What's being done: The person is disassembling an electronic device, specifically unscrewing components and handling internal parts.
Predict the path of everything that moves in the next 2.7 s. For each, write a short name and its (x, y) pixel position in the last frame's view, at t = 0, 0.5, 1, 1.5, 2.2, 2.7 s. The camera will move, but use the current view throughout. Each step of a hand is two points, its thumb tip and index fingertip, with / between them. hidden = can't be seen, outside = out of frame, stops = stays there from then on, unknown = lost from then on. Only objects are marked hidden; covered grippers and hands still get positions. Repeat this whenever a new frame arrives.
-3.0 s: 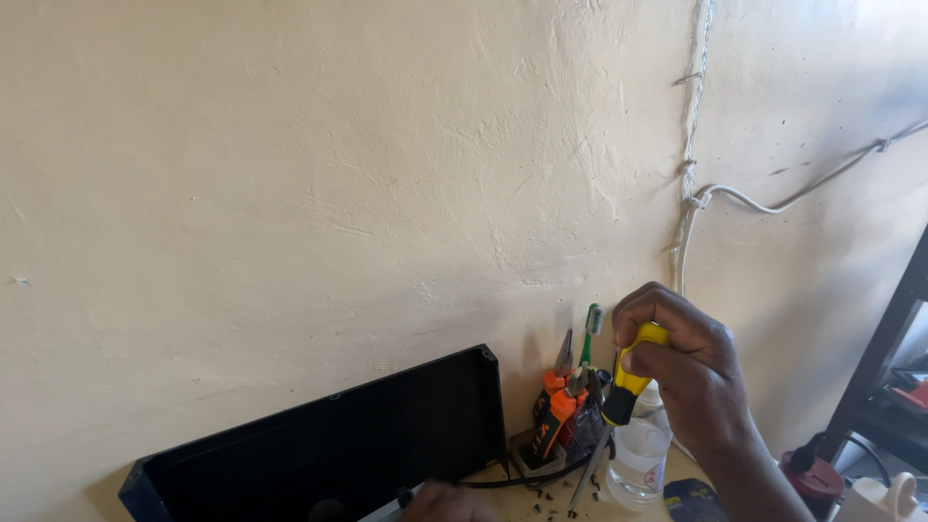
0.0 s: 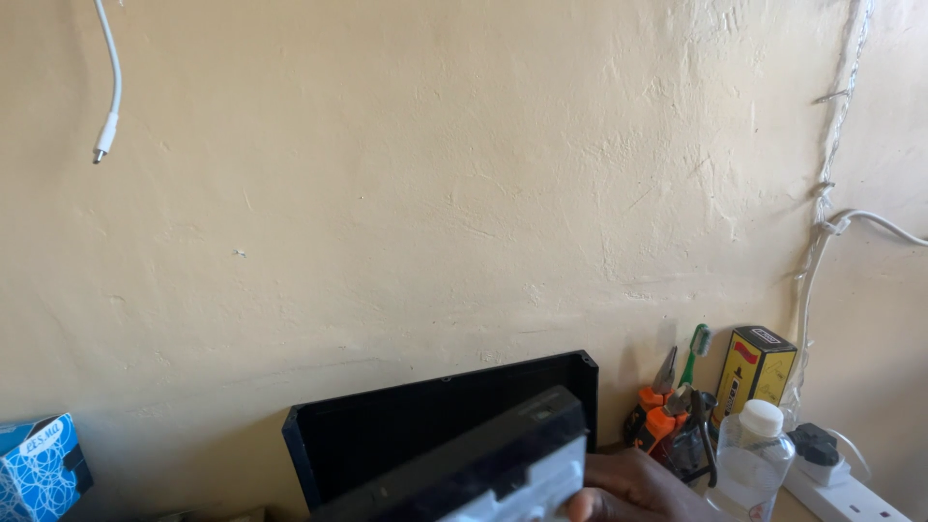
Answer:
yellow and black screwdriver: hidden hidden hidden hidden (662, 384) (621, 449)
DVD player chassis with grey metal base and black front: (486, 479) (392, 479) (406, 474) (414, 474) (441, 467) (401, 454)
right hand: (573, 492)/outside (557, 464)/(541, 503) (559, 465)/(561, 494) outside/(622, 501) (639, 405)/(646, 337) (698, 440)/(625, 425)

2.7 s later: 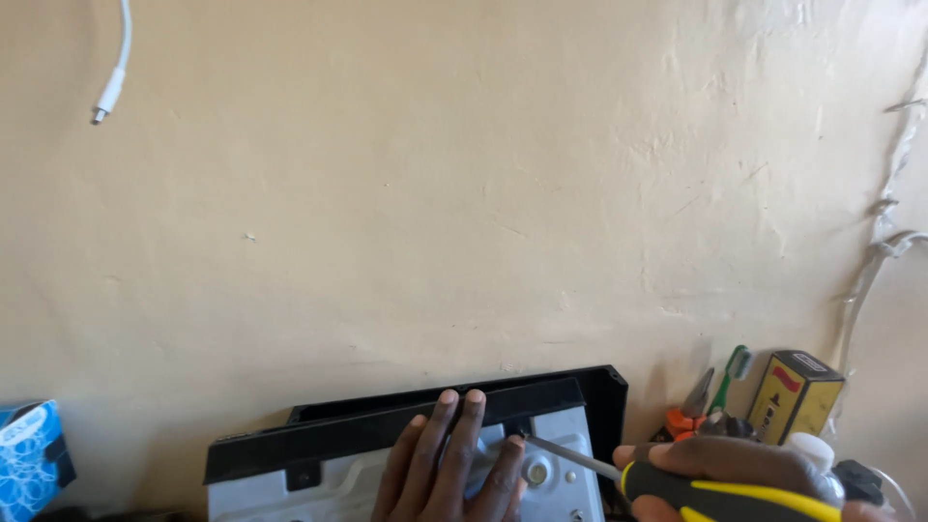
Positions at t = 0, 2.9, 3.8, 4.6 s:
yellow and black screwdriver: (660, 486) hidden (653, 487) (637, 501)
DVD player chassis with grey metal base and black front: (406, 468) (418, 477) (403, 486) (406, 489)
left hand: (524, 463)/(519, 437) (565, 441)/(551, 426) (536, 446)/(540, 431) (529, 450)/(536, 429)

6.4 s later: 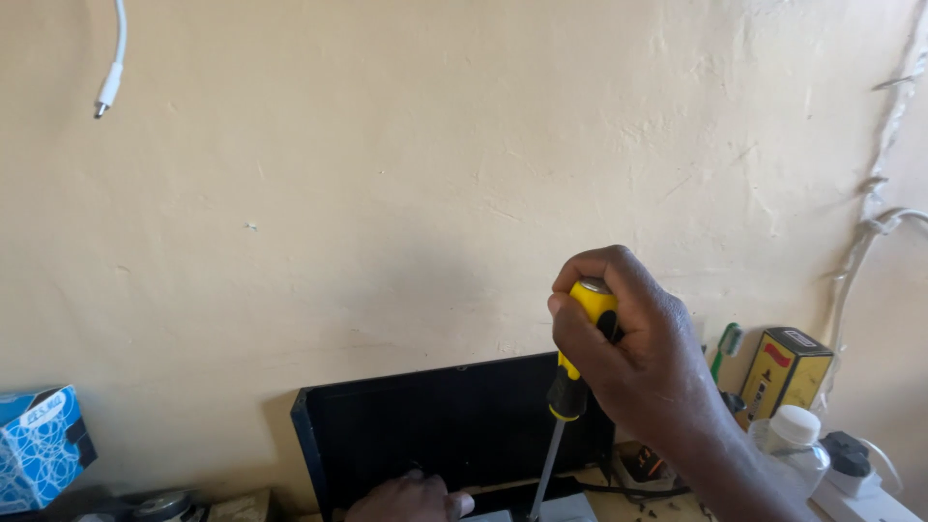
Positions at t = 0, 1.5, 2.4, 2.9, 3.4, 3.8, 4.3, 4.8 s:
yellow and black screwdriver: (567, 397) (525, 399) (536, 408) (546, 412) (545, 407) (548, 406) (539, 408) (534, 409)
DVD player chassis with grey metal base and black front: (500, 512) (517, 504) stops
left hand: (472, 487)/(441, 501) (515, 475)/(538, 455) (549, 400)/(562, 402) (560, 417)/(557, 418) (565, 430)/(563, 415) (554, 411)/(551, 410) (563, 421)/(540, 409) (579, 437)/(517, 410)
right hand: (553, 307)/(554, 302) (518, 357)/(472, 369) (537, 355)/(499, 371) (530, 347)/(502, 357) (531, 335)/(508, 339) (524, 332)/(499, 340) (506, 322)/(474, 324) (511, 359)/(490, 351)

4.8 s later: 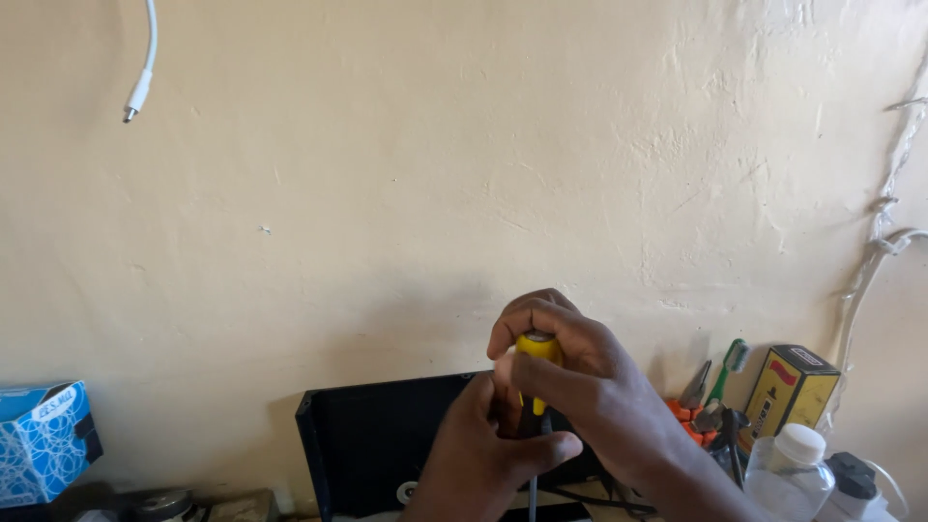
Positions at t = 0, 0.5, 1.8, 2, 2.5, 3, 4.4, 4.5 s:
yellow and black screwdriver: (535, 413) (490, 414) (535, 429) (536, 424) (529, 414) (555, 405) (543, 371) (492, 395)
left hand: (580, 444)/(518, 415) (537, 429)/(540, 371) (580, 469)/(546, 443) (561, 449)/(534, 430) (545, 454)/(564, 415) (509, 504)/(534, 499) (426, 472)/(419, 482) (383, 485)/(381, 489)
right hand: (514, 362)/(493, 355) (481, 392)/(454, 330) (502, 369)/(500, 363) (537, 379)/(497, 371) (519, 380)/(488, 328) (551, 387)/(541, 322) (554, 308)/(562, 306) (502, 331)/(512, 325)

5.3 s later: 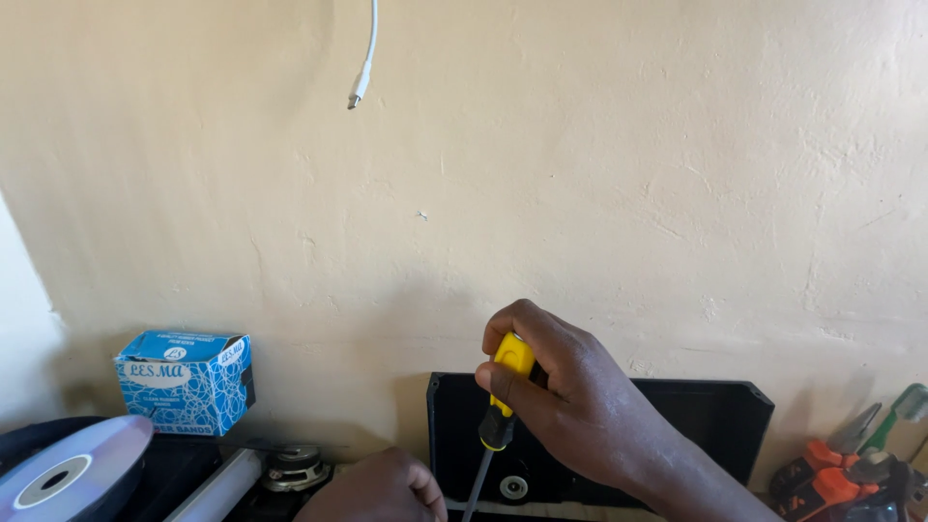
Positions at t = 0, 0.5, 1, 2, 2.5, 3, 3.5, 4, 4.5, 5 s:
yellow and black screwdriver: (496, 426) (467, 428) (468, 428) (478, 428) (478, 430) (474, 431) (476, 431) (476, 428) (470, 423) (478, 424)
left hand: outside outside (484, 507)/(504, 503) (497, 437)/(460, 426) (496, 443)/(450, 426) (499, 441)/(465, 439) (509, 428)/(464, 415) (515, 433)/(465, 423) (508, 443)/(456, 425) (500, 449)/(459, 417)
right hand: (482, 370)/(491, 367) (462, 392)/(451, 388) (488, 396)/(443, 386) (431, 360)/(463, 354) (432, 386)/(469, 364) (441, 375)/(469, 361) (444, 368)/(472, 355) (447, 373)/(467, 354) (435, 383)/(445, 345) (440, 406)/(445, 359)

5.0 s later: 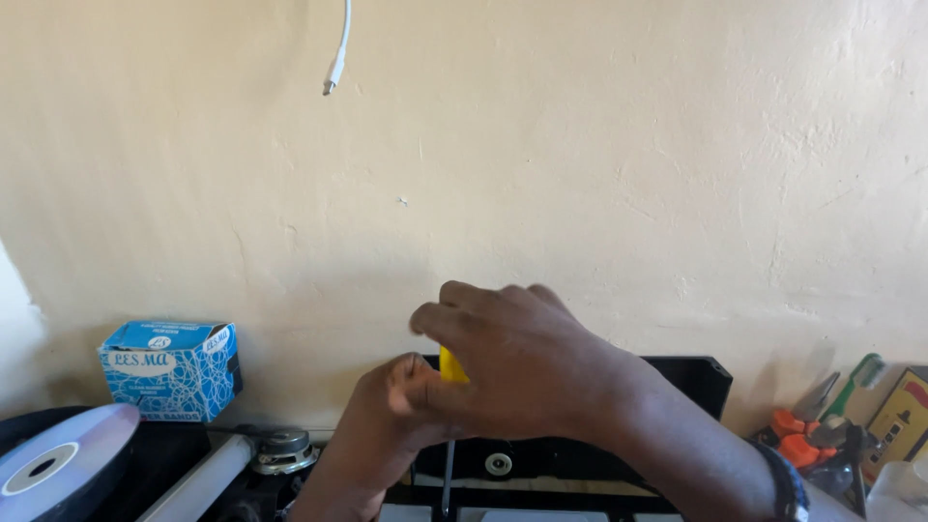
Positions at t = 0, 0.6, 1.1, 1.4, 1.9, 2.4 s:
yellow and black screwdriver: (452, 406) (459, 411) (456, 403) (458, 408) (462, 408) (470, 413)
left hand: (475, 429)/(435, 401) (496, 436)/(471, 399) (506, 435)/(463, 398) (493, 448)/(474, 402) (470, 442)/(456, 416) (437, 486)/(448, 477)
right hand: (413, 388)/(420, 344) (424, 350)/(455, 350) (434, 352)/(434, 335) (458, 386)/(432, 389) (452, 377)/(445, 351) (481, 387)/(465, 375)

